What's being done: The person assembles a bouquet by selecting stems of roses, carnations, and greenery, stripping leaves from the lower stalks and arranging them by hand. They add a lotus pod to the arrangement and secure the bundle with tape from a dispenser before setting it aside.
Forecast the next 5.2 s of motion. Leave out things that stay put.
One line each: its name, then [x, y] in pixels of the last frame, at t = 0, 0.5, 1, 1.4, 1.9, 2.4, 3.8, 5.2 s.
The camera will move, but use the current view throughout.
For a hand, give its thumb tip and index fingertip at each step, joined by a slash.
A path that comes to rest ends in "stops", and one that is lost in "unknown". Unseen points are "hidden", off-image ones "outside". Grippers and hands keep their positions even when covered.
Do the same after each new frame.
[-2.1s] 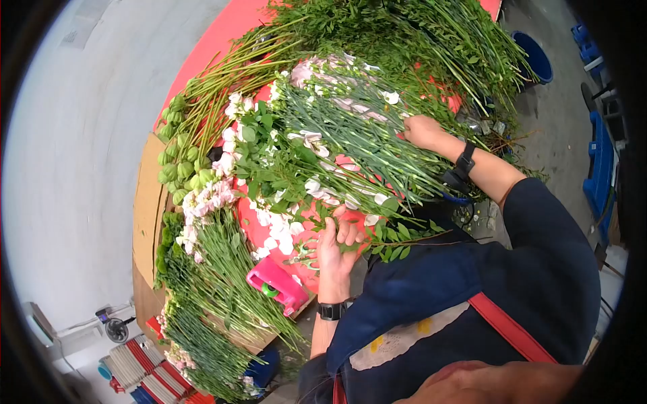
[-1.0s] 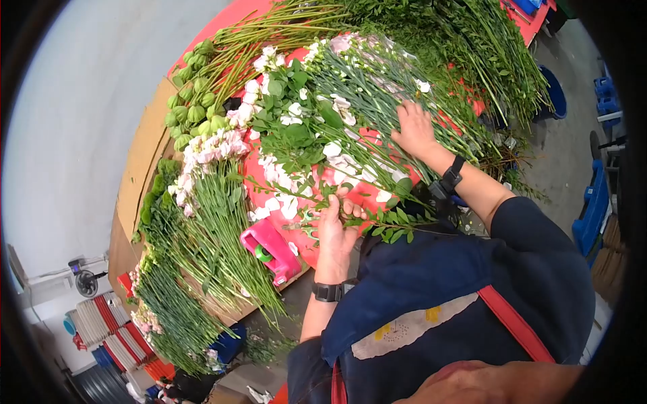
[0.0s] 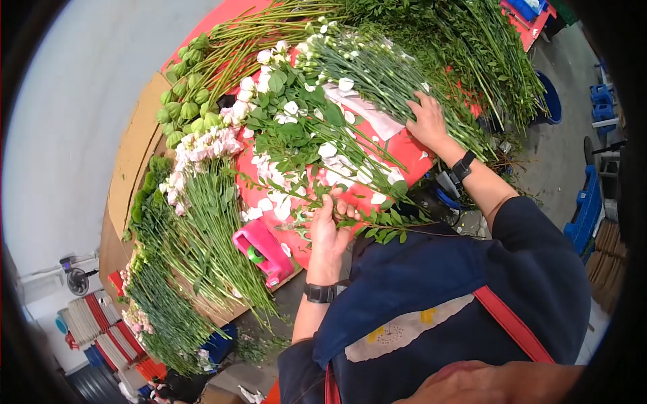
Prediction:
mixed bouquet with leafy greenery: [349, 213] [347, 213] [352, 207] [330, 191] [338, 204] [356, 175] [363, 176] [368, 176]
bundle of white spray carnations: [389, 83] [392, 99] stops
white spray carnation stem: hidden [380, 69] [361, 117] [304, 176] [312, 192] [333, 159] hidden hidden
left hand: [323, 195]/[340, 190] [318, 194]/[334, 188] [326, 190]/[342, 183] [331, 194]/[347, 178] [320, 193]/[335, 191] [339, 167]/[354, 169] [352, 168]/[368, 172] [355, 167]/[371, 171]
right hand: [414, 119]/[411, 97] [427, 115]/[425, 102] [431, 178]/[431, 173] [397, 217]/[398, 210] [439, 99]/[441, 97] [445, 108]/[446, 105] [471, 112]/[476, 114] [441, 114]/[445, 116]

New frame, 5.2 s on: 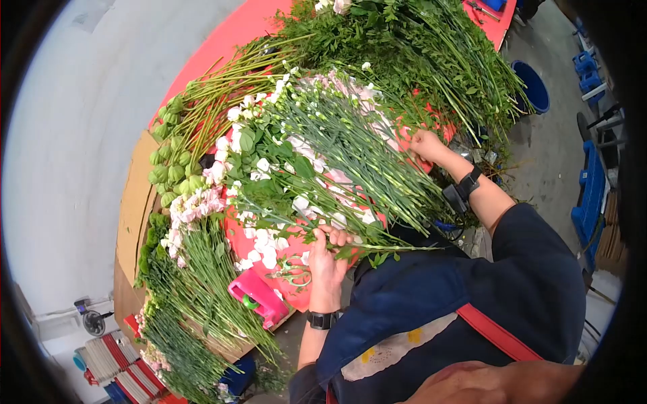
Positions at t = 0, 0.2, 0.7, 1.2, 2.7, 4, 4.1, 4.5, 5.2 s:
mixed bouquet with leafy greenery: [326, 236] [324, 235] [320, 227] [345, 219] [275, 301] [236, 265] [234, 264] [212, 264] [200, 271]
white spray carnation stem: hidden [389, 127] [392, 147] [340, 190] [253, 302] hidden hidden hidden hidden
pale pink rose stem with leaves: hidden hidden hidden hidden [233, 252] [194, 209] [192, 219] [181, 253] [182, 267]
left hand: [312, 229]/[327, 231] [315, 228]/[329, 230] [328, 222]/[345, 217] [340, 203]/[354, 198] [268, 309]/[280, 293] [229, 256]/[245, 242] [225, 253]/[238, 237] [213, 254]/[222, 249] [206, 267]/[212, 259]
right hand: [408, 147]/[414, 148] [408, 151]/[415, 158] [447, 187]/[449, 186] [397, 223]/[402, 213] [321, 314]/[331, 313] [289, 228]/[288, 224] [290, 239]/[287, 233] [321, 248]/[311, 225] [210, 102]/[210, 97]

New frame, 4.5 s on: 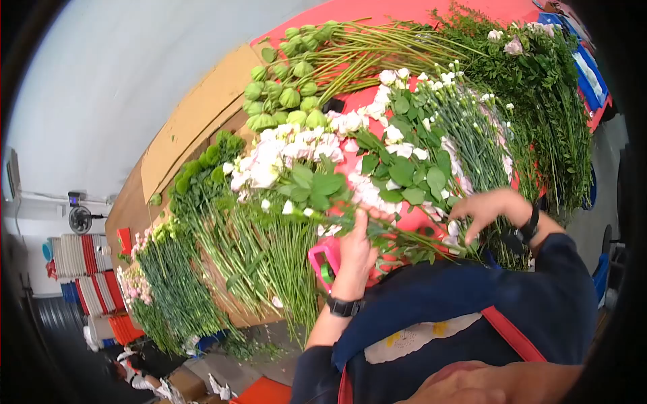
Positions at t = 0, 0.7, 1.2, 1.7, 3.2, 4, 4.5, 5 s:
mixed bouquet with leafy greenery: [349, 220] [318, 222] [327, 240] [290, 330] outside [197, 362] [189, 341] [183, 341]
pale pink rose stem with leaves: [318, 192] [293, 209] [301, 227] [263, 336] outside [184, 360] [177, 336] [170, 334]
green lotus pod on long stem: hidden [365, 48] [343, 68] [296, 288] outside [190, 358] [182, 334] [175, 332]
left hand: [359, 209]/[371, 207] [329, 220]/[343, 214] [340, 234]/[353, 232] [295, 327]/[300, 301] outside/[257, 402] [202, 360]/[207, 358] [195, 341]/[202, 343] [188, 341]/[194, 343]
right hand: [468, 244]/[452, 219] [382, 52]/[382, 47] [452, 94]/[450, 83] [430, 299]/[425, 294] [222, 401]/[219, 399] [267, 268]/[275, 264] [260, 276]/[266, 272] [264, 286]/[271, 283]

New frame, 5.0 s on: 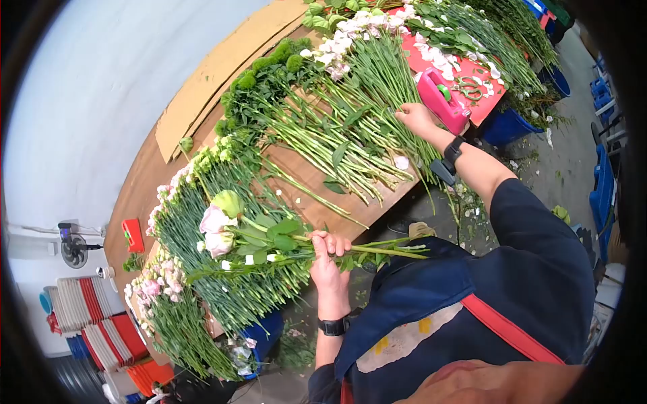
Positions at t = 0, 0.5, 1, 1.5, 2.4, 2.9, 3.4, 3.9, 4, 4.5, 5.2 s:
mixed bouquet with leafy greenery: [298, 245] [278, 240] [264, 218] [266, 229] [245, 265] [252, 328] [239, 354] [242, 366] [247, 373] [266, 387] [250, 331]
pale pink rose stem with leaves: [268, 237] [256, 230] hidden hidden hidden hidden hidden hidden hidden hidden hidden
green lotus pod on long stem: [278, 232] [261, 227] hidden hidden hidden hidden hidden hidden hidden hidden hidden
pale pink lisianthus stem: [379, 91] [346, 75] [264, 208] [250, 224] hidden hidden hidden hidden hidden hidden hidden
green ball dianthus stem: hidden hidden [314, 107] [330, 92] [214, 250] [211, 328] [206, 366] [214, 381] [213, 384] [229, 397] [213, 349]
yellow-green carnation stem: hidden hidden hidden hidden hidden [262, 201] [206, 249] [240, 361] [237, 371] hidden hidden
pale pink carnation stem: hidden hidden hidden hidden hidden hidden hidden hidden hidden [210, 251] [246, 327]
left hand: [312, 237]/[324, 236] [298, 234]/[309, 229] [295, 209]/[302, 200] [273, 221]/[289, 216] [262, 249]/[268, 233] [255, 321]/[266, 314] [246, 345]/[259, 339] [248, 352]/[254, 353] [250, 359]/[257, 359] [263, 381]/[269, 379] [257, 334]/[264, 322]
right hand: [397, 114]/[400, 114] [398, 131]/[394, 130] [349, 222]/[347, 215] [340, 100]/[342, 101] [298, 240]/[292, 235] [281, 211]/[289, 206] [251, 268]/[252, 263] [285, 347]/[283, 341] [263, 344]/[266, 337] [215, 258]/[221, 256] [317, 322]/[314, 316]

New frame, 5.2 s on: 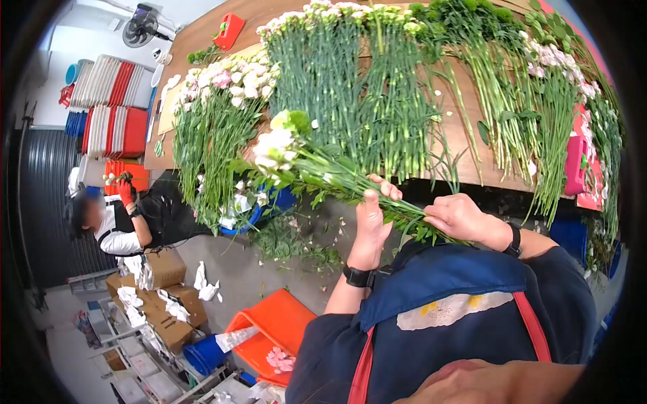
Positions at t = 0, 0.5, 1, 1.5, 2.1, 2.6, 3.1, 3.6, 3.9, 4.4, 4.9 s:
mixed bouquet with leafy greenery: [349, 180] [477, 139] [560, 181] [547, 200] [558, 206] [557, 193] [552, 186] [564, 213] [583, 227] [591, 245] [593, 238]
left hand: [369, 187]/[378, 181] [549, 187]/[545, 199] [595, 258]/[609, 252] [581, 218]/[579, 208] [589, 213]/[587, 202] [591, 224]/[588, 212] [583, 213]/[580, 207] [605, 226]/[599, 222] [613, 236]/[603, 251] [615, 250]/[609, 256] [616, 238]/[611, 248]
right hand: [429, 222]/[430, 215] [531, 231]/[534, 215] [590, 250]/[593, 244] [586, 186]/[585, 186] [591, 207]/[590, 196] [583, 210]/[581, 204] [583, 216]/[580, 213] [614, 222]/[608, 227] [604, 251]/[602, 246] [615, 256]/[617, 243] [618, 244]/[618, 232]

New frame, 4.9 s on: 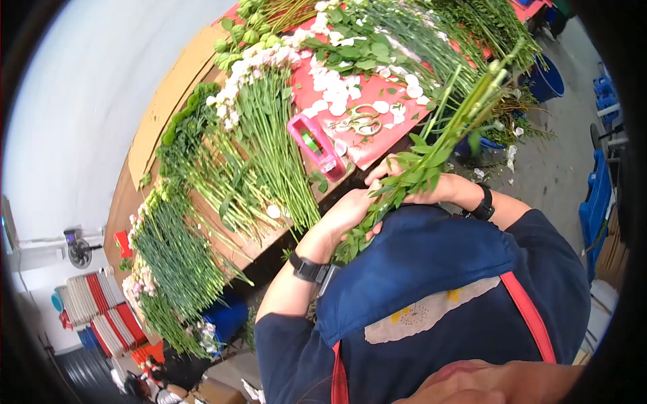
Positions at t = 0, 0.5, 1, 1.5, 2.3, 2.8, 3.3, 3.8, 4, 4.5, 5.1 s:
mixed bouquet with leafy greenery: [404, 182] [389, 160] [384, 117] [411, 6] outside outside stops
leafy greenery sprig: hidden hidden hidden hidden hidden hidden hidden hidden [462, 30] [470, 11] [438, 40]
left hand: [382, 187]/[389, 204] [372, 198]/[372, 176] [384, 138]/[369, 125] [460, 3]/outside [405, 71]/[396, 60] [409, 62]/[403, 51] [399, 77]/[392, 66] [402, 87]/[397, 77] [407, 84]/[402, 74] [410, 74]/[407, 70] [411, 23]/[418, 29]
right hand: [390, 192]/[375, 178] [379, 185]/[364, 171] [414, 135]/[411, 120] [492, 25]/[494, 15] outside [467, 20]/[469, 22] [463, 29]/[465, 31] [469, 40]/[472, 42] [466, 29]/[467, 34] [483, 21]/[482, 23] [482, 35]/[485, 40]

